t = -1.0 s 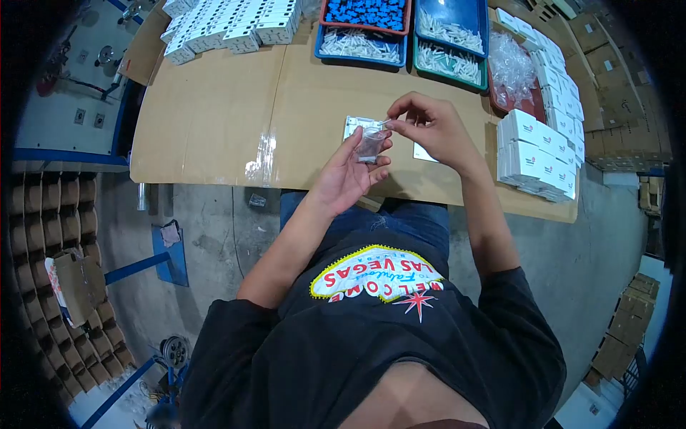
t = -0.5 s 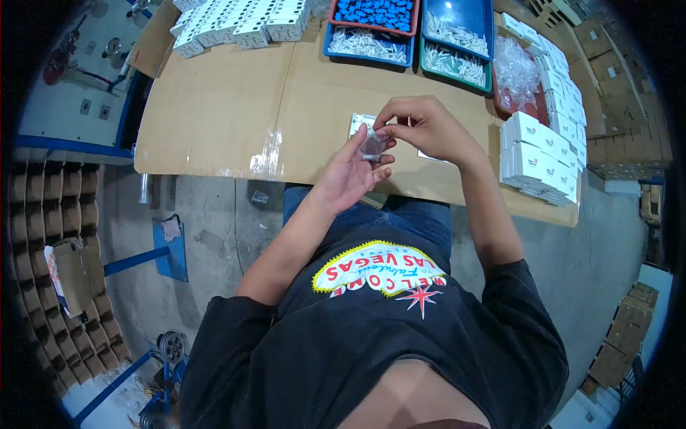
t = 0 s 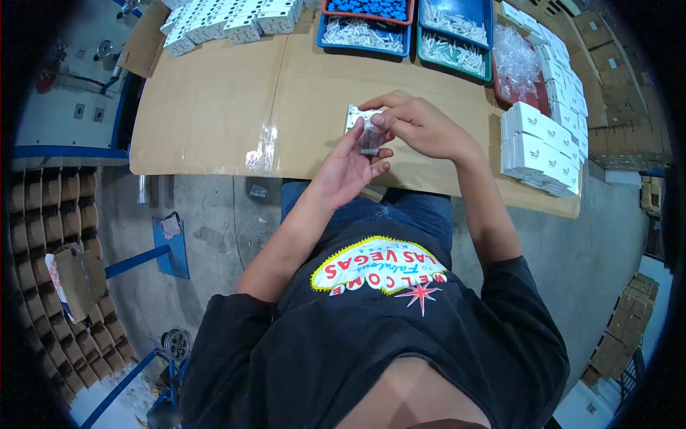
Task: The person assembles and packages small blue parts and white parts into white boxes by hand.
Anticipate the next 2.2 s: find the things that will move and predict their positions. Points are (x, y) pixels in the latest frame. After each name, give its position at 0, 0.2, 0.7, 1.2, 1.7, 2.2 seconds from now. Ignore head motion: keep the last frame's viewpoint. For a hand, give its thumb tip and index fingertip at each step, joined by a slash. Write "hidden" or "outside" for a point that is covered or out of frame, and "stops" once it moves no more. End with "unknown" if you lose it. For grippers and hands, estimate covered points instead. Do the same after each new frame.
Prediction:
right hand: (379, 120)/(367, 119) (368, 119)/(362, 132) (384, 86)/(371, 100) (481, 40)/(481, 37) (468, 35)/(471, 33) (463, 31)/(457, 27)

